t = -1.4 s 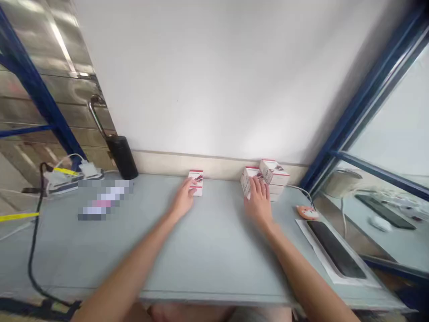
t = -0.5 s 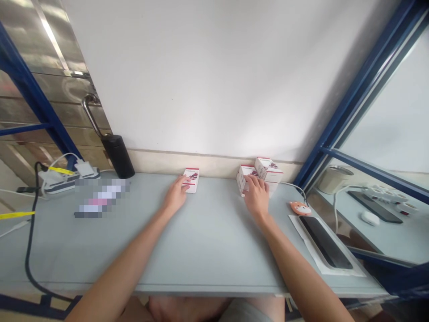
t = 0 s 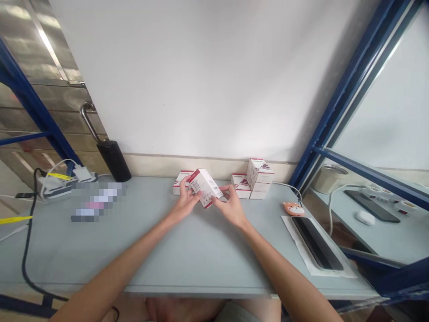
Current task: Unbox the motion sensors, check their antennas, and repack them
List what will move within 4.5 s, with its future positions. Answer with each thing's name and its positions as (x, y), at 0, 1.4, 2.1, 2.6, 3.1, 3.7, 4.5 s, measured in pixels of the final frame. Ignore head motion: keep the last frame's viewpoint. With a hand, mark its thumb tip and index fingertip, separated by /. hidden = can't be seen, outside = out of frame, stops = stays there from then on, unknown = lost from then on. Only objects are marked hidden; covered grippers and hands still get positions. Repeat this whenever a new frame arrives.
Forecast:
white and red cardboard box: (204, 187) (214, 198) (216, 202) (218, 211) (216, 209) (206, 196) (205, 193)
left hand: (201, 191)/(193, 175) (209, 209)/(209, 190) (209, 212)/(210, 192) (206, 212)/(216, 207) (206, 213)/(218, 213) (199, 203)/(207, 201) (200, 203)/(208, 204)
right hand: (214, 196)/(219, 190) (213, 202)/(209, 191) (227, 190)/(219, 193) (222, 185)/(222, 191) (237, 184)/(232, 186) (223, 193)/(221, 191) (209, 201)/(211, 194)

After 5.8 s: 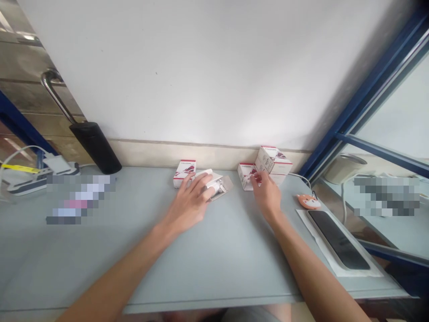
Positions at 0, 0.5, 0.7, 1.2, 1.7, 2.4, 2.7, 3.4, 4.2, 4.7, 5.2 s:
white motion sensor with antenna: hidden hidden hidden hidden hidden hidden hidden hidden hidden (257, 178) (244, 183)
clear plastic bag: hidden hidden hidden hidden hidden hidden hidden hidden hidden (257, 177) (248, 182)
small white accessory piece: hidden hidden hidden hidden hidden (227, 191) (252, 176) (249, 195) (250, 194) (252, 193) hidden
left hand: (203, 196)/(214, 195) (205, 198)/(214, 198) (205, 197)/(213, 197) (205, 195)/(213, 192) (200, 196)/(214, 198) (200, 197)/(214, 195) (202, 195)/(213, 192) (200, 196)/(215, 195) (208, 204)/(232, 202) (202, 189)/(213, 174) (213, 187)/(209, 165)
right hand: (254, 176)/(253, 176) (232, 191)/(223, 185) (233, 193)/(222, 185) (226, 198)/(219, 184) (227, 201)/(226, 193) (228, 197)/(225, 191) (250, 175)/(249, 174) (250, 196)/(248, 195) (229, 188)/(228, 189) (283, 170)/(276, 167) (272, 165)/(265, 174)

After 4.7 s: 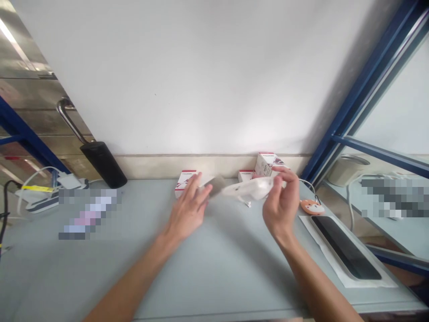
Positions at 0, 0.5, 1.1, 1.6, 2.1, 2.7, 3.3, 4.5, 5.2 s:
white and red cardboard box: (210, 191) (211, 202) (206, 198) stops
white motion sensor with antenna: (253, 189) (243, 193) (234, 199) (221, 213) (214, 229) (213, 229) (216, 226) (211, 229) (211, 227)
clear plastic bag: (251, 189) (245, 192) (235, 198) (224, 203) (234, 196) (231, 202) stops
left hand: (202, 201)/(211, 186) (214, 198)/(209, 176) (220, 209)/(226, 199) (210, 216)/(228, 219) (222, 237)/(229, 234) (206, 217)/(225, 222) (208, 219)/(226, 222) (205, 223)/(222, 229) (202, 224)/(221, 229)
right hand: (277, 180)/(271, 177) (268, 173)/(264, 182) (254, 178)/(253, 187) (223, 177)/(227, 182) (243, 173)/(240, 178) (233, 185)/(228, 175) (231, 194)/(231, 207) (298, 156)/(301, 173) (297, 158)/(295, 169)

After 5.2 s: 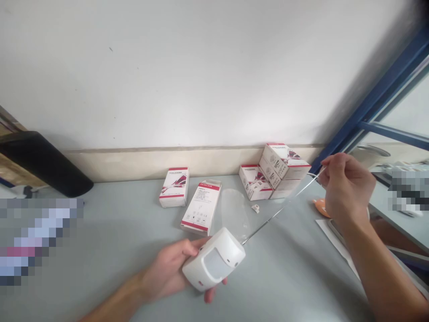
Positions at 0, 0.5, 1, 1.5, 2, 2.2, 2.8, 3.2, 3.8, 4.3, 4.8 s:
left hand: (199, 251)/(228, 256) (198, 250)/(226, 253) (197, 250)/(225, 253) (198, 251)/(225, 252) (199, 252)/(227, 253) (200, 252)/(226, 251) (199, 254)/(225, 247) (198, 254)/(225, 249) (199, 254)/(228, 246) (199, 255)/(226, 245) (191, 250)/(220, 248)
right hand: (336, 153)/(323, 167) (314, 160)/(319, 157) (315, 162)/(323, 157) (318, 159)/(319, 159) (312, 161)/(311, 161) (311, 162)/(307, 162) (312, 165)/(313, 160) (308, 165)/(308, 161) (323, 160)/(323, 163) (333, 164)/(323, 163) (263, 212)/(253, 194)

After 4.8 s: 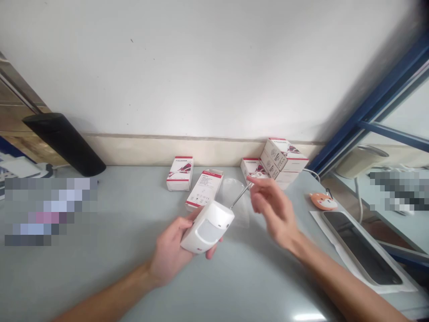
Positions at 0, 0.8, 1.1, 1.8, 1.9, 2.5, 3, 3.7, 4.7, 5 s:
white motion sensor with antenna: (208, 227) (202, 217) (206, 223) (215, 230) (218, 234) (208, 222) (212, 227) (211, 222) (222, 216) (220, 215)
clear plastic bag: (234, 197) (234, 197) (231, 193) (248, 186) (246, 186) (248, 189) (240, 184) (230, 189) (206, 218) (225, 204)
left hand: (194, 221)/(219, 223) (192, 207)/(211, 218) (195, 213)/(216, 223) (208, 223)/(217, 209) (210, 228)/(216, 210) (201, 215)/(214, 202) (212, 227)/(214, 206) (209, 223)/(213, 211) (210, 221)/(214, 203) (213, 223)/(215, 198)
right hand: (259, 193)/(251, 178) (241, 201)/(234, 193) (235, 218)/(236, 208) (233, 207)/(237, 212) (233, 211)/(237, 214) (227, 224)/(229, 226) (229, 225)/(231, 226) (232, 217)/(232, 217) (229, 228)/(232, 215) (228, 231)/(229, 219)

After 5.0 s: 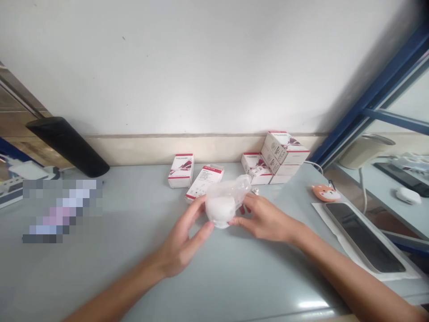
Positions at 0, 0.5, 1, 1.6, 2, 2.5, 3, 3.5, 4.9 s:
white motion sensor with antenna: (221, 209) (224, 208) (224, 217) (207, 198) (207, 199) (201, 193) (207, 201) (216, 198) (210, 203)
clear plastic bag: (226, 199) (226, 205) (225, 214) (207, 195) (208, 199) (201, 192) (209, 201) (215, 199) (210, 201)
left hand: (213, 217)/(216, 193) (219, 224)/(222, 197) (227, 235)/(224, 212) (204, 200)/(208, 190) (203, 205)/(202, 187) (194, 192)/(199, 176) (202, 203)/(198, 186) (211, 218)/(199, 194) (194, 192)/(190, 235)
right hand: (230, 224)/(230, 213) (231, 227)/(228, 216) (227, 237)/(227, 226) (239, 202)/(237, 207) (228, 200)/(229, 202) (229, 211)/(228, 205) (234, 195)/(231, 191) (241, 186)/(247, 194) (231, 220)/(240, 220)

